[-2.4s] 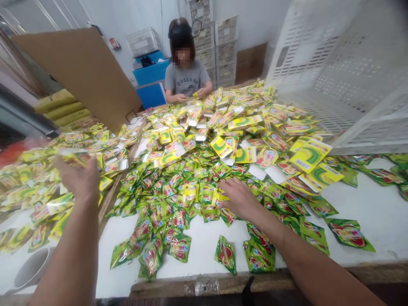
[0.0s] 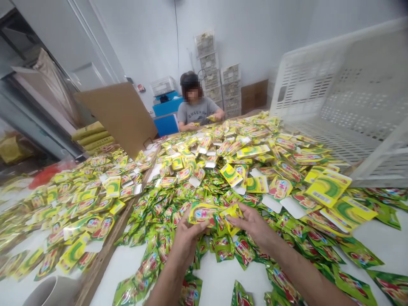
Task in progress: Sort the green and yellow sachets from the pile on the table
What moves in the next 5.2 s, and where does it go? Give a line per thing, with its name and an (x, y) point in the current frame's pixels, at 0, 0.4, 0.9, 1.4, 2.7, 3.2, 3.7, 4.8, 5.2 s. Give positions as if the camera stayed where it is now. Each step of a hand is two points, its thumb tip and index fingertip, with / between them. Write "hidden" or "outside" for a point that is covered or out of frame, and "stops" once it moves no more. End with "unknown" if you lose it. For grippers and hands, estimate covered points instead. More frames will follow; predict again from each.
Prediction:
yellow watermelon-print carton: (203, 214) (212, 225) (211, 229) (213, 229) (213, 232) (205, 233) hidden hidden hidden
bunch of yellow and green sachets: (231, 218) (241, 204) (238, 219) (228, 211) hidden hidden hidden hidden hidden
bunch of yellow and green sachets: hidden hidden hidden hidden hidden hidden (200, 225) (219, 217) (221, 215)
left hand: (206, 220)/(198, 200) (215, 223)/(214, 218) (212, 226)/(209, 220) (214, 227)/(212, 219) (212, 226)/(209, 223) (208, 224)/(202, 219) (193, 215)/(182, 215) (205, 216)/(208, 209) (213, 211)/(207, 208)
right hand: (227, 217)/(222, 204) (236, 205)/(234, 199) (232, 218)/(236, 216) (229, 212)/(228, 208) (217, 224)/(217, 218) (212, 230)/(212, 219) (217, 219)/(216, 218) (220, 216)/(223, 214) (222, 214)/(226, 213)

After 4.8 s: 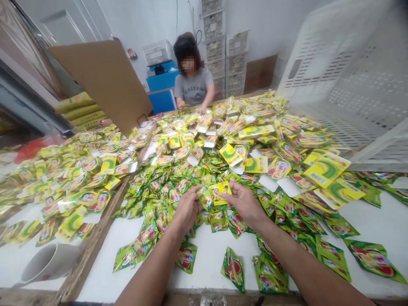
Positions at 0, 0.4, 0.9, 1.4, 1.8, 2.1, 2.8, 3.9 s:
yellow watermelon-print carton: (230, 155) (230, 155) (230, 155) (230, 155) (232, 157) (228, 151) (217, 205) (210, 206)
bunch of yellow and green sachets: (217, 194) (219, 192) (227, 188) (242, 178) (245, 178) (244, 178) (233, 186) (231, 188)
left hand: (203, 193)/(206, 186) (212, 188)/(205, 186) (218, 188)/(210, 190) (236, 173)/(230, 173) (226, 163)/(233, 150) (226, 153)/(222, 149) (221, 203)/(219, 202) (212, 198)/(212, 195)
right hand: (218, 192)/(220, 191) (220, 191)/(224, 190) (226, 186)/(230, 187) (243, 176)/(243, 177) (245, 177)/(244, 177) (245, 174)/(244, 174) (230, 187)/(232, 190) (228, 191)/(234, 194)

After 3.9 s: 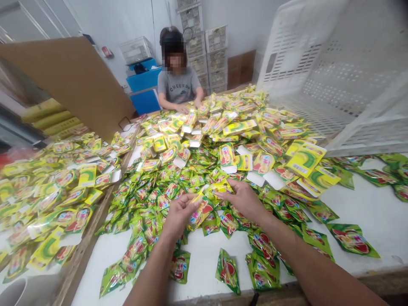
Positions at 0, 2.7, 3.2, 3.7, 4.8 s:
left hand: (201, 202)/(201, 198) (84, 181)/(74, 180) (162, 140)/(155, 134) (188, 157)/(185, 152) (162, 169)/(164, 163)

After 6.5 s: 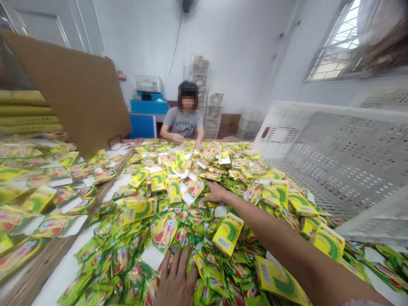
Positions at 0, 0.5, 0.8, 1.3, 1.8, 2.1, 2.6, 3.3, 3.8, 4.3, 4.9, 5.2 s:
yellow watermelon-print carton: (228, 233) (228, 233) (228, 233) (228, 233) (228, 233) (228, 233) (231, 229) outside outside outside outside outside
bunch of yellow and green sachets: hidden hidden hidden hidden hidden (275, 285) (273, 288) (264, 294) outside hidden hidden hidden
small green sachet: hidden hidden hidden hidden hidden hidden hidden hidden hidden hidden (206, 250) (221, 243)
right hand: (205, 200)/(206, 186) (205, 206)/(199, 200) (204, 237)/(194, 228) outside/(220, 278) (262, 284)/(255, 287) (279, 284)/(276, 278) (278, 294)/(270, 277) (272, 298)/(266, 279) outside (217, 283)/(208, 265) (210, 257)/(204, 244) (222, 249)/(215, 236)

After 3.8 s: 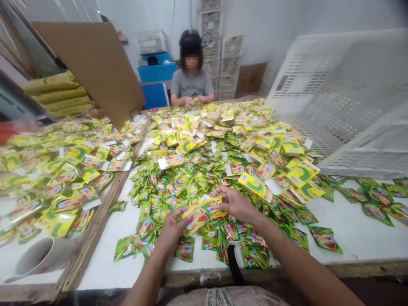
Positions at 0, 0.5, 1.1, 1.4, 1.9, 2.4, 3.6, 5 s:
yellow watermelon-print carton: (196, 218) (186, 215) (186, 207) (185, 209) (185, 213) (186, 216) hidden hidden
small green sachet: hidden hidden (208, 176) (216, 169) (198, 190) (197, 201) hidden hidden
left hand: (194, 215)/(195, 210) (186, 215)/(185, 208) (185, 205)/(182, 201) (181, 206)/(181, 201) (184, 207)/(184, 202) (185, 210)/(187, 202) (162, 177)/(150, 170) (195, 196)/(189, 194)
right hand: (211, 207)/(212, 200) (211, 186)/(206, 179) (210, 179)/(207, 174) (215, 171)/(213, 166) (198, 187)/(201, 186) (201, 198)/(204, 202) (222, 181)/(229, 167) (217, 179)/(215, 178)

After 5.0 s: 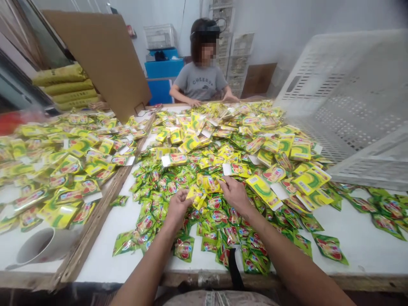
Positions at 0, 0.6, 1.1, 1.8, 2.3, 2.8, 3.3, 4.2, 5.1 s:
yellow watermelon-print carton: (263, 192) (263, 192) (263, 192) (263, 188) (242, 202) (229, 199) (222, 201) (209, 206) (200, 216)
small yellow sachets: (196, 196) (191, 204) (207, 207) hidden hidden hidden hidden hidden hidden
left hand: (197, 196)/(191, 194) (194, 204)/(188, 198) unknown
right hand: (220, 180)/(218, 179) (220, 203)/(213, 202) (216, 203)/(216, 207) (274, 197)/(277, 198) (261, 200)/(250, 193) (251, 186)/(248, 185) (240, 189)/(236, 184) (219, 187)/(231, 193) (216, 203)/(228, 210)

